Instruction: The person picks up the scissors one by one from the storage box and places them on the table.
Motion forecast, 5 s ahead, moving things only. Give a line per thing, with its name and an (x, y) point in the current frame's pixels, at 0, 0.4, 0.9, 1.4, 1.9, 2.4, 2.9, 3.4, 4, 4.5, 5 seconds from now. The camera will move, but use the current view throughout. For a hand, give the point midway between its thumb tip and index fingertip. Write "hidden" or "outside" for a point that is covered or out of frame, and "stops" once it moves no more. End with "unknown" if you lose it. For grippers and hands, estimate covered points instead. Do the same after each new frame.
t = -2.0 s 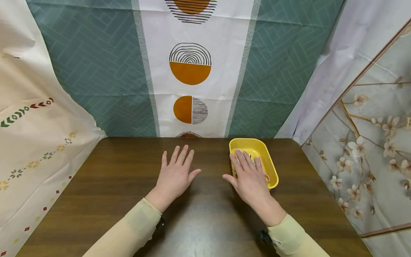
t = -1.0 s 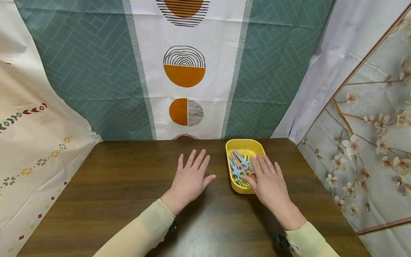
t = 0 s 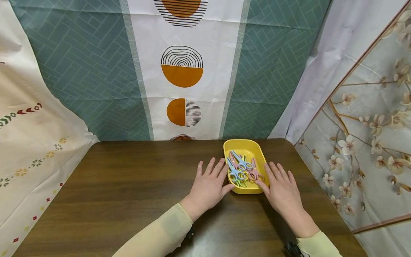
yellow plastic storage box: (247, 166) (247, 166) (246, 166) (244, 166) (233, 165) (228, 165) (221, 165) (212, 166) (207, 167) stops
light blue scissors: (233, 171) (233, 171) (233, 171) (233, 171) (233, 171) (233, 171) (233, 171) (233, 171) (233, 171) (233, 171) (193, 166)
left hand: (229, 176) (234, 180) (236, 183) (233, 184) (223, 183) (217, 182) (209, 181) (200, 181) (194, 180) (198, 178) (203, 177)
right hand: (259, 173) (259, 175) (258, 176) (257, 176) (246, 175) (240, 174) (231, 175) (223, 176) (219, 184) stops

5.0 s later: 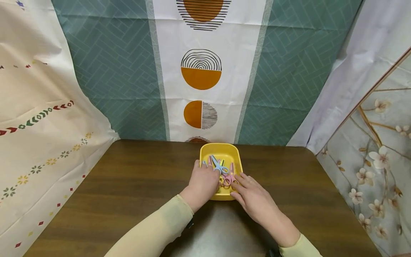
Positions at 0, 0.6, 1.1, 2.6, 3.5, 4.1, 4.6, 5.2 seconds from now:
light blue scissors: (205, 166) hidden hidden (218, 168) (214, 165) (208, 161) (198, 159) (187, 160)
left hand: (216, 180) (217, 181) (217, 182) (218, 181) (214, 174) (208, 170) (197, 169) (185, 169)

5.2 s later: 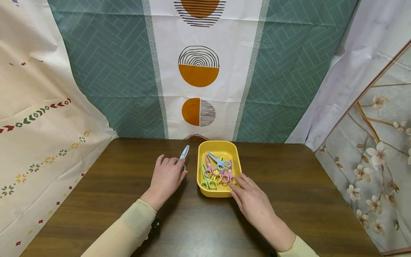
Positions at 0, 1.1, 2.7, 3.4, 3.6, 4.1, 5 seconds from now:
light blue scissors: (183, 156) (163, 155) (139, 154) (130, 155) (130, 154) (129, 155) (126, 158)
left hand: (183, 166) (163, 162) (138, 161) (127, 163) (126, 164) (126, 164) (130, 170)

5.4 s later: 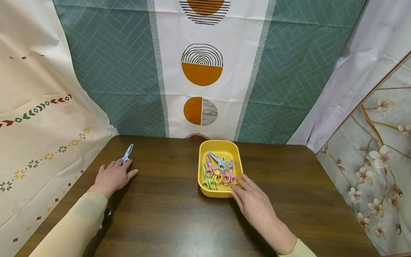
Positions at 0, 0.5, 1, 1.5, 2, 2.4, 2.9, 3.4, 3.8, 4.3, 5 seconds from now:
light blue scissors: (127, 156) (118, 153) (114, 151) stops
left hand: (131, 166) (125, 162) (121, 159) (120, 158) (119, 157) (125, 154) (140, 149) (156, 150) (170, 154) (188, 161) (207, 170)

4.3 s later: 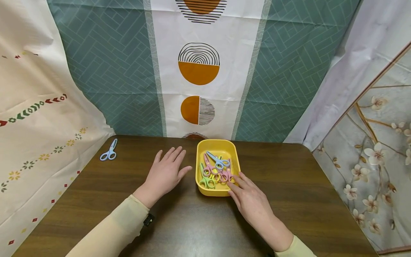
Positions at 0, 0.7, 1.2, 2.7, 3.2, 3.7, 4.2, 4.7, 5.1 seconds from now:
left hand: (185, 160) (204, 169) (211, 175) (213, 178) (214, 178) (217, 176) (218, 176) (216, 172) (216, 172)

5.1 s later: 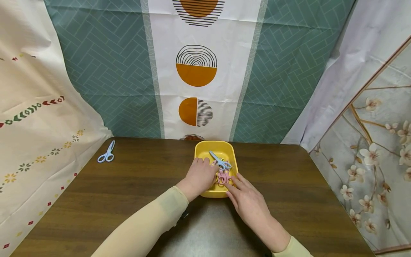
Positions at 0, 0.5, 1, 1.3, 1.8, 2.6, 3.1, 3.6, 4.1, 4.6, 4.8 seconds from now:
pink scissors: hidden hidden (212, 165) (209, 163) (202, 161) (188, 161) (177, 161) (165, 163) (167, 163) (168, 165) (168, 166)
left hand: (214, 173) (211, 173) (210, 170) (207, 170) (199, 171) (185, 172) (174, 170) (162, 168) (163, 170) (164, 178) (164, 179)

